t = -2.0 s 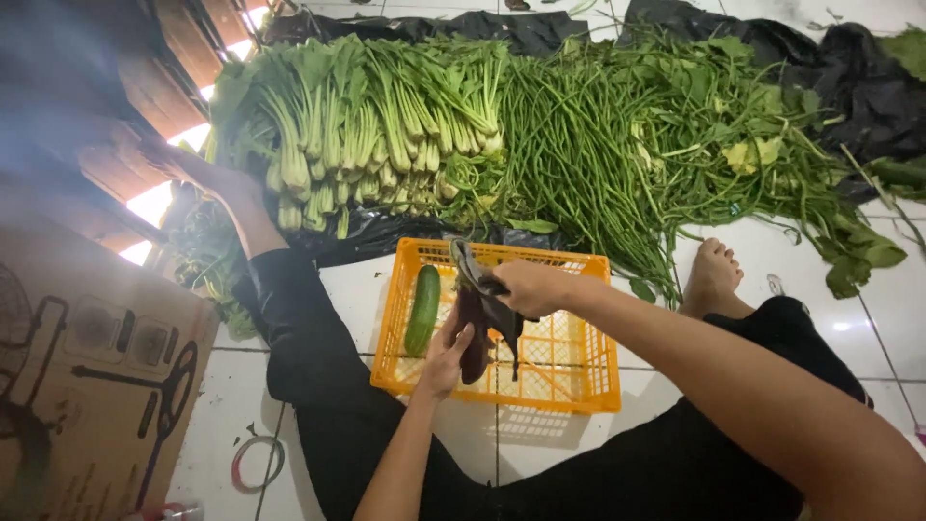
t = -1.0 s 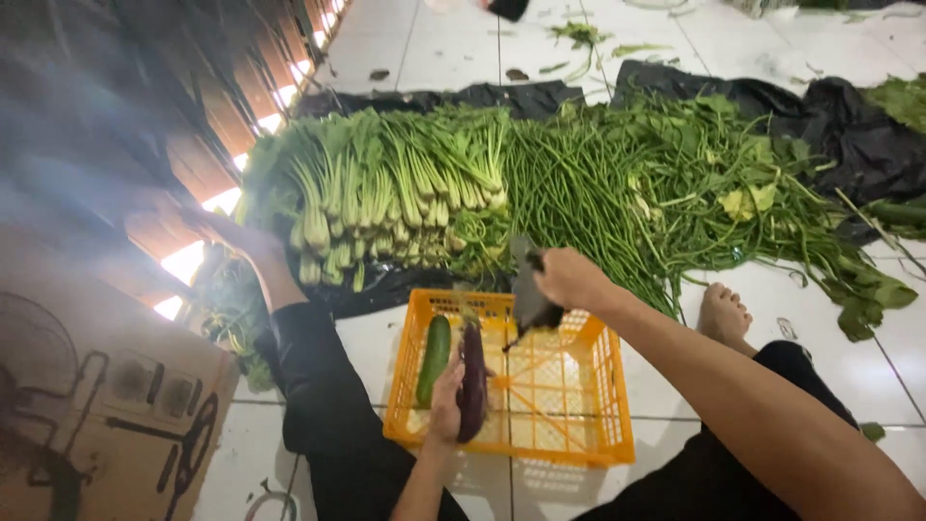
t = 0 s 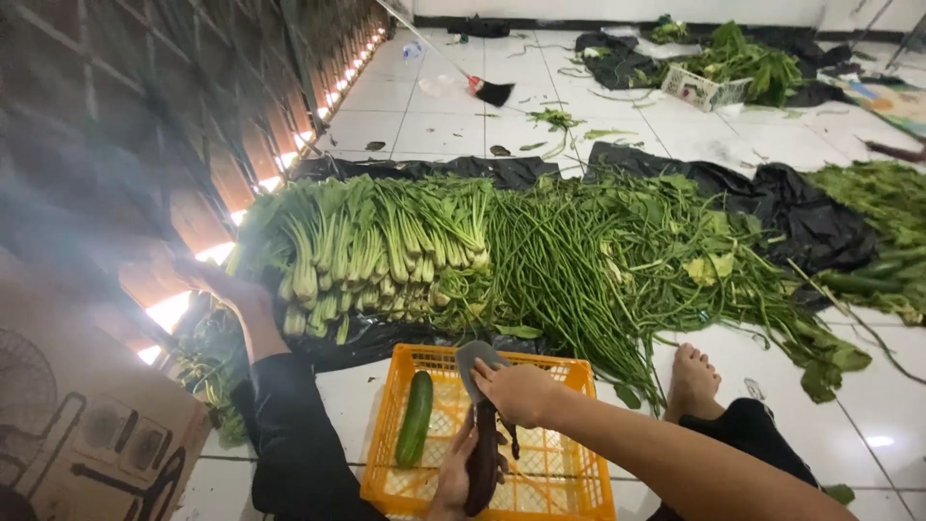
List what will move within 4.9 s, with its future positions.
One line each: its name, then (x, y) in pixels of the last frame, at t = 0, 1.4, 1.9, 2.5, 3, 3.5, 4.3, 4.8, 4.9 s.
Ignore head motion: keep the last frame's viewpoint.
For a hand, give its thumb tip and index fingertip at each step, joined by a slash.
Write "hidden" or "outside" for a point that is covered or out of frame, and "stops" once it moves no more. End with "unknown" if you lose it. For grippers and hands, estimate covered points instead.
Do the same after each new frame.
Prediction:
purple eggplant: (483, 456) (487, 457) (482, 439) (488, 448) (488, 453) (484, 459) (488, 434) stops
gray and black cloth: (479, 369) (476, 389) (523, 392) (474, 368) (479, 374) (479, 407) (469, 337) (505, 341) (496, 361)
right hand: (504, 397)/(477, 370) (509, 415)/(472, 396) (509, 367)/(495, 372) (510, 402)/(474, 372) (506, 405)/(477, 377) (516, 438)/(503, 437) (506, 364)/(473, 332) (524, 362)/(486, 319) (517, 396)/(478, 358)

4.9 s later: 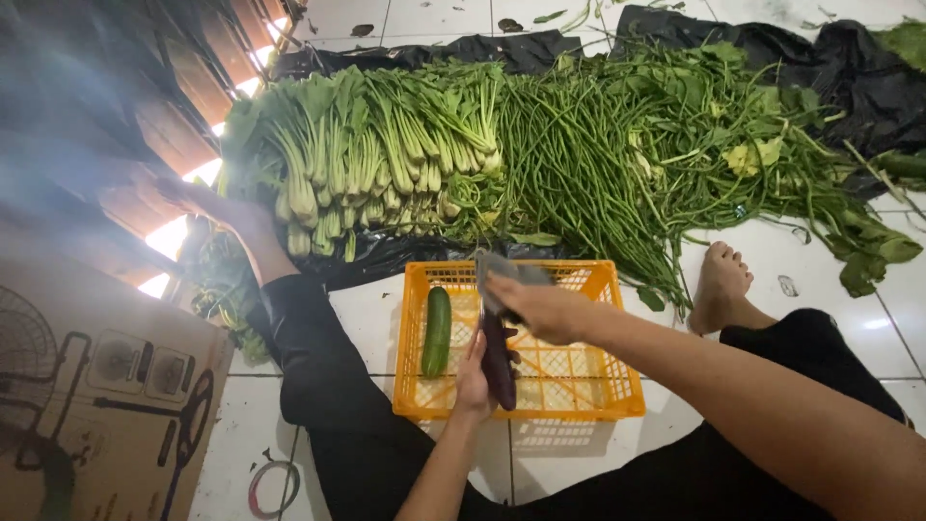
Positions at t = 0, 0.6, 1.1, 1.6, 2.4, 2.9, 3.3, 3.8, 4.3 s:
gray and black cloth: (505, 279) (514, 278) (491, 281) (539, 337) (530, 353) (502, 294) (488, 303) (531, 312) (480, 295)
left hand: (481, 332)/(487, 316) (470, 336)/(484, 330) (478, 341)/(496, 335) (465, 341)/(489, 340) (470, 338)/(483, 326) (489, 340)/(489, 317) (479, 340)/(475, 312) (475, 337)/(466, 311) (476, 341)/(482, 317)
right hand: (528, 315)/(485, 278) (520, 256)/(505, 236) (533, 317)/(490, 295) (529, 308)/(521, 308) (512, 331)/(512, 337) (523, 334)/(497, 301) (521, 327)/(488, 301) (521, 279)/(530, 291) (489, 325)/(494, 324)

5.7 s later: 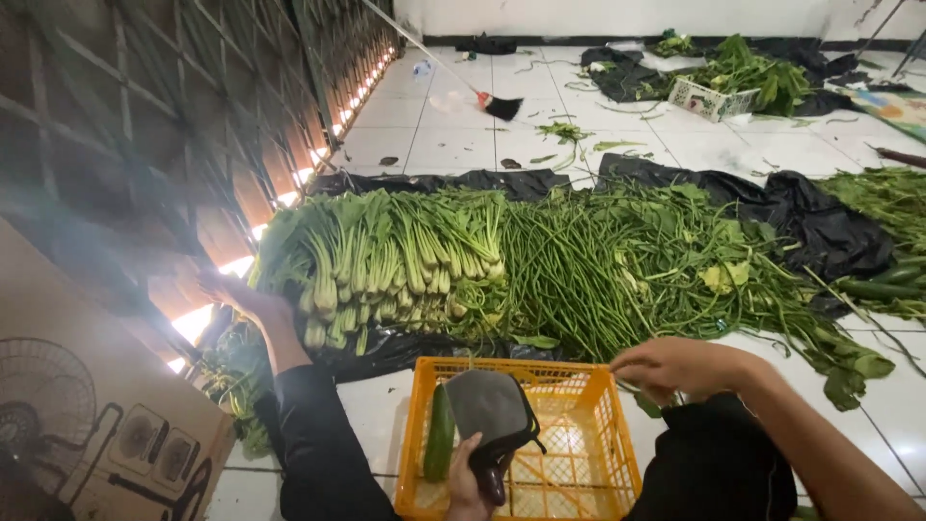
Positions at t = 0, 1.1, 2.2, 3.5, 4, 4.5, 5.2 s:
purple eggplant: (488, 475) (483, 478) (503, 466) (489, 365) (505, 430) (492, 442) (489, 450)
gray and black cloth: (489, 408) (492, 415) (499, 401) (500, 328) (498, 346) (517, 377) (467, 373)
left hand: (264, 260)/(291, 250) (209, 278)/(218, 262) (477, 431)/(506, 425) (476, 343)/(455, 317) (495, 400)/(501, 380) (488, 425)/(478, 397) (473, 429)/(482, 414)
right hand: (626, 376)/(620, 391) (583, 397)/(558, 366) (530, 439)/(493, 400) (516, 351)/(488, 305) (506, 348)/(483, 378) (521, 358)/(503, 329) (494, 410)/(470, 375)

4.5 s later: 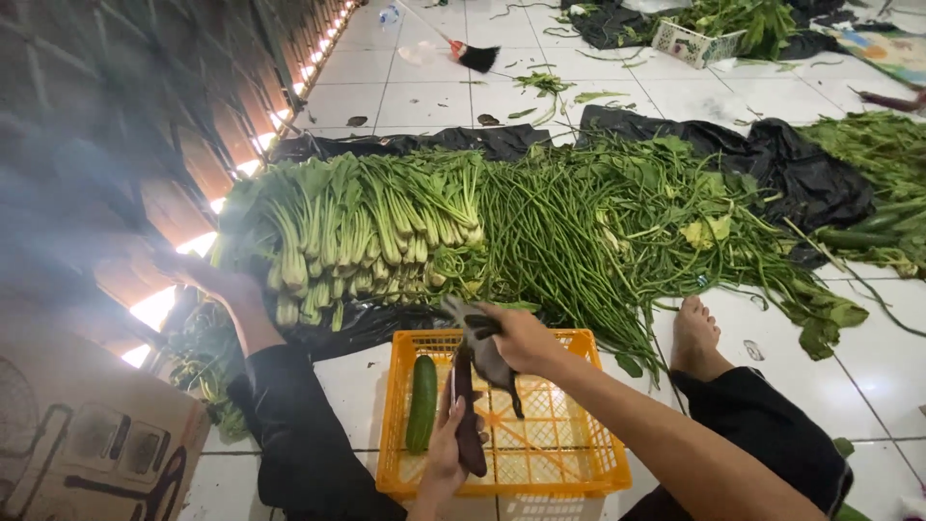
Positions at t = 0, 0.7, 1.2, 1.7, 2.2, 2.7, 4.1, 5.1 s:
purple eggplant: (466, 417) (464, 425) (465, 437) (472, 442) (472, 441) (463, 428) stops
gray and black cloth: (489, 352) (440, 350) (443, 384) (450, 385) (449, 385) (472, 370) (462, 390) (482, 373)
left hand: (461, 400)/(452, 373) (448, 405)/(457, 389) (446, 420)/(462, 412) (448, 423)/(465, 414) (448, 420)/(465, 413) (449, 414)/(451, 397) (441, 399)/(462, 399) (444, 405)/(460, 400)
right hand: (492, 332)/(474, 304) (468, 385)/(443, 351) (457, 416)/(443, 395) (481, 413)/(448, 395) (486, 418)/(445, 397) (475, 371)/(460, 349) (498, 423)/(506, 425) (497, 390)/(509, 395)

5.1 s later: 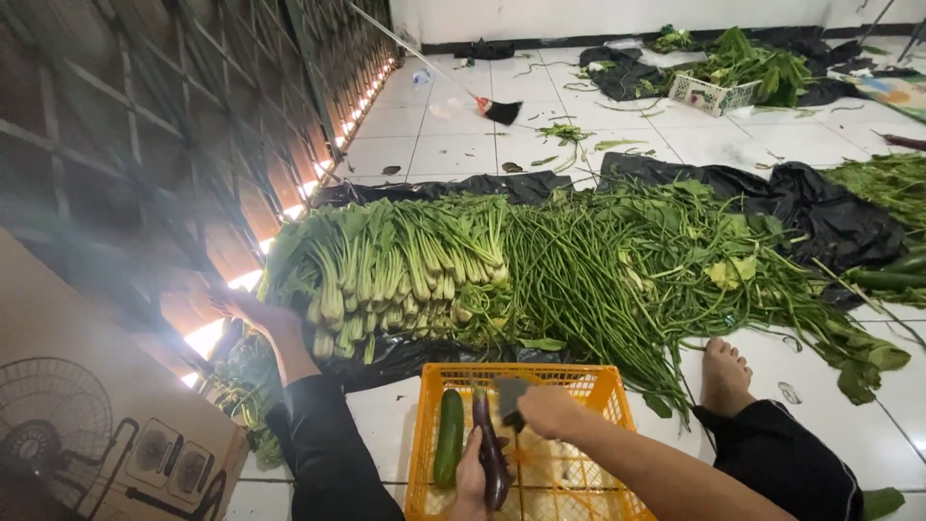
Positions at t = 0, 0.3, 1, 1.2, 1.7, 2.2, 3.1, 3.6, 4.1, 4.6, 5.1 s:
purple eggplant: (489, 450) (498, 454) (512, 446) (501, 438) (505, 427) (487, 436) (493, 436) (483, 431) (481, 419) stops
gray and black cloth: (511, 399) (500, 387) (490, 403) (494, 419) (511, 361) (496, 430) (498, 424) (477, 414) (532, 450) (549, 456) (533, 463)
left hand: (474, 433)/(489, 428) (491, 430)/(502, 427) (488, 435)/(487, 414) (478, 435)/(467, 418) (496, 433)/(491, 416) (478, 434)/(471, 417) (481, 434)/(475, 419) (482, 437)/(480, 420) (490, 434)/(480, 409) (488, 433)/(486, 412) (490, 434)/(474, 404)
right hand: (527, 417)/(538, 423) (519, 413)/(513, 410) (512, 425)/(498, 420) (523, 438)/(509, 436) (533, 393)/(509, 353) (528, 442)/(521, 450) (532, 434)/(527, 443) (505, 442)/(479, 404) (503, 413)/(523, 430) (502, 414)/(531, 426) (501, 406)/(523, 438)

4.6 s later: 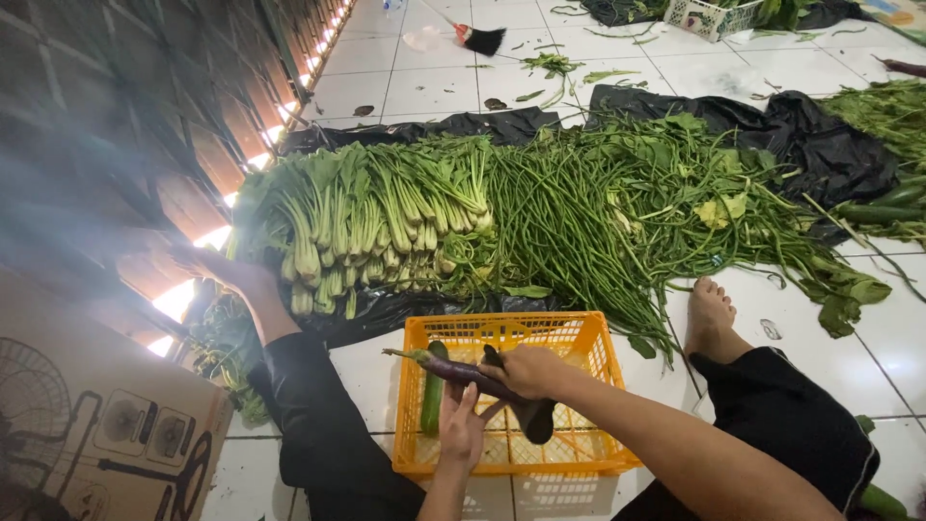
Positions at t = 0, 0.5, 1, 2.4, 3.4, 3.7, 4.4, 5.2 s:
purple eggplant: (466, 376) (459, 379) (467, 383) (467, 398) (473, 410) (479, 408) (480, 394) (492, 416)
gray and black cloth: (530, 408) (513, 415) (540, 413) (535, 424) (556, 430) (511, 388) (512, 364) (464, 373)
left hand: (469, 387)/(467, 367) (471, 389)/(455, 360) (478, 390)/(461, 361) (467, 410)/(478, 387) (478, 433)/(462, 400) (485, 429)/(468, 404) (476, 404)/(473, 380) (466, 399)/(472, 388)
right hand: (483, 369)/(512, 380) (482, 361)/(504, 392) (493, 365)/(521, 377) (495, 378)/(520, 399) (512, 389)/(535, 400) (507, 391)/(517, 403) (506, 355)/(519, 357) (475, 386)/(492, 387)

